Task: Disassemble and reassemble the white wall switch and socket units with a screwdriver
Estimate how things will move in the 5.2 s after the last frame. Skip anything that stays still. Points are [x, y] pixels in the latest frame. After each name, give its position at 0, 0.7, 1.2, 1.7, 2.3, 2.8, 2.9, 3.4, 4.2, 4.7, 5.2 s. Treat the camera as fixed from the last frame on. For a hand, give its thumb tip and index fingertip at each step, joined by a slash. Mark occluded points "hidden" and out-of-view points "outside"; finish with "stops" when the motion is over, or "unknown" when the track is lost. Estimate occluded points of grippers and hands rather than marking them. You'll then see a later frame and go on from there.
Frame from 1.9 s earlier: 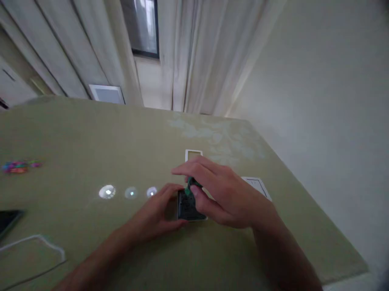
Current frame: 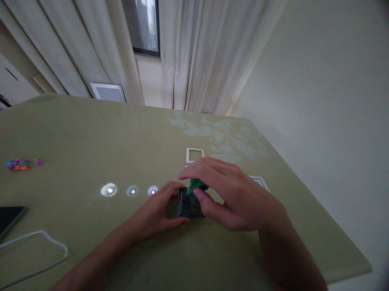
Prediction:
right hand: [193, 192]/[180, 183] [185, 192]/[178, 182] [185, 190]/[181, 186] [199, 187]/[186, 180] [199, 187]/[189, 181] [198, 187]/[188, 181] [198, 186]/[188, 182] [188, 187]/[186, 183] [190, 184]/[189, 179] [191, 184]/[189, 181] [195, 194]/[177, 183]

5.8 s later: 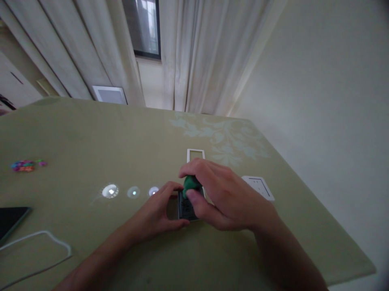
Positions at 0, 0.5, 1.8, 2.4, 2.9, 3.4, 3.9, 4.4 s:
green-handled screwdriver: [189, 187] [185, 195] [196, 194] [192, 178] [195, 167] [197, 159] [219, 178] [205, 198]
right hand: [189, 192]/[181, 183] [183, 189]/[174, 186] [200, 191]/[196, 186] [186, 186]/[197, 179] [165, 200]/[176, 201] [202, 149]/[203, 154] [209, 178]/[208, 184] [197, 234]/[192, 191]

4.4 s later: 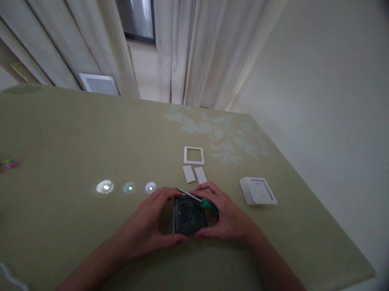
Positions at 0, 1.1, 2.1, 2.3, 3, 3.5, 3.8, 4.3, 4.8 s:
green-handled screwdriver: [203, 203] [210, 197] [208, 196] [207, 197] [206, 188] [215, 175] [202, 176] [214, 175] [213, 173]
left hand: [182, 234]/[182, 198] [183, 233]/[185, 192] [185, 235]/[186, 192] [185, 235]/[186, 191] [183, 231]/[186, 194] [181, 232]/[185, 194] [182, 234]/[184, 196] stops
right hand: [194, 244]/[189, 195] [201, 235]/[199, 190] [200, 234]/[199, 190] [200, 234]/[198, 191] [215, 192]/[201, 178] [206, 156]/[220, 146] [189, 170]/[197, 163] [204, 164]/[208, 157] [200, 165]/[206, 163]

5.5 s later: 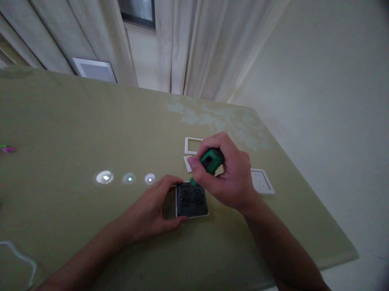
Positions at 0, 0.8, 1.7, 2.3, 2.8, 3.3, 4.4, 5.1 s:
green-handled screwdriver: [205, 168] [204, 170] [200, 187] [199, 186] [193, 189] [197, 189] stops
right hand: [190, 160]/[199, 158] [190, 163]/[198, 159] [188, 186]/[182, 167] [188, 186]/[188, 170] [201, 191]/[178, 161] [193, 189]/[187, 167] [186, 193]/[183, 168] [189, 190]/[179, 172]

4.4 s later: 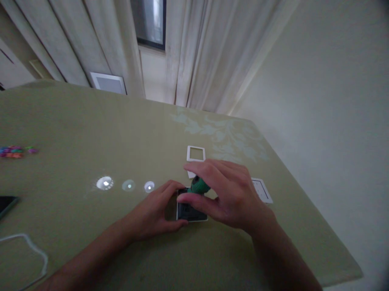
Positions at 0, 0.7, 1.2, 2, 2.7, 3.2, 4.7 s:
green-handled screwdriver: [196, 187] [198, 187] [197, 186] [203, 183] [201, 180] [195, 194] [242, 162]
dark switch mechanism in white box: [191, 207] [192, 205] [192, 205] [192, 203] [192, 203] [192, 204] [207, 220]
left hand: [184, 220]/[188, 193] [185, 222]/[188, 193] [184, 221]/[188, 194] [184, 220]/[187, 193] [186, 219]/[186, 192] [188, 217]/[187, 189] [204, 239]/[211, 200]
right hand: [189, 192]/[187, 171] [191, 190]/[183, 174] [192, 195]/[183, 169] [196, 183]/[199, 181] [191, 184]/[198, 168] [184, 202]/[186, 184] [245, 165]/[242, 162]

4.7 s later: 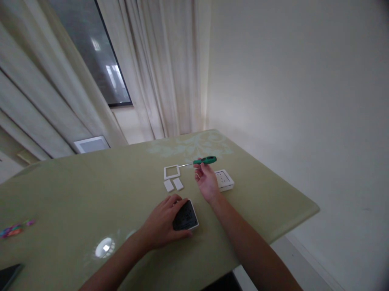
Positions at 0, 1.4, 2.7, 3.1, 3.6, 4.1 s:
green-handled screwdriver: [198, 162] [200, 173] [206, 172] stops
left hand: [190, 235]/[189, 202] [180, 178]/[178, 177] [192, 206]/[196, 209] [192, 205]/[195, 211] [193, 210]/[195, 214] [192, 213]/[192, 216]
right hand: [200, 163]/[200, 162] [192, 166]/[195, 176] [199, 166]/[201, 173] stops

